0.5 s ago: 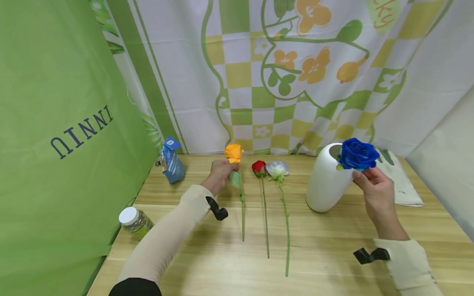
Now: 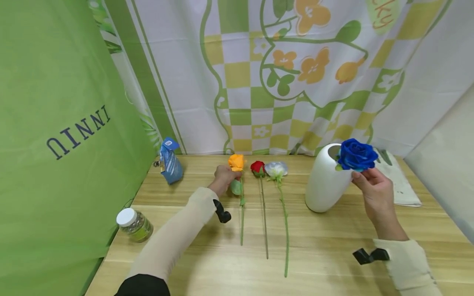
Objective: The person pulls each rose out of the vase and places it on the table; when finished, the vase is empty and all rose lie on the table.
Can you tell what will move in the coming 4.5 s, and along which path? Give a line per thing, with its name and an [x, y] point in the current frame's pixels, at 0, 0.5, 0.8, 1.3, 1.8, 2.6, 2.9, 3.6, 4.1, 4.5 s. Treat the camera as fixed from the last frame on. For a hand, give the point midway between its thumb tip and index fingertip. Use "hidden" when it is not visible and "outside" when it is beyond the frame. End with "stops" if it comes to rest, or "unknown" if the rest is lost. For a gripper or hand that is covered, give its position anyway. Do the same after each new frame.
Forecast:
blue rose: [357, 155] [357, 155] [357, 155] [357, 155] [357, 155] [358, 153] [359, 153] [353, 125] [358, 108] [348, 71]
left hand: [243, 174] [241, 176] [238, 171] [259, 154] [315, 144] [352, 155] [352, 157] [345, 133] [349, 117] [341, 87]

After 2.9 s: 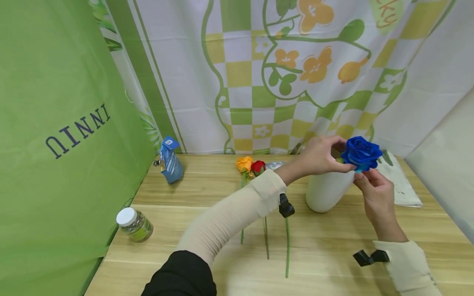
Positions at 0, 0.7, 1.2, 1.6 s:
blue rose: [361, 154] [355, 125] [361, 108] [352, 71]
left hand: [354, 157] [348, 133] [352, 117] [345, 87]

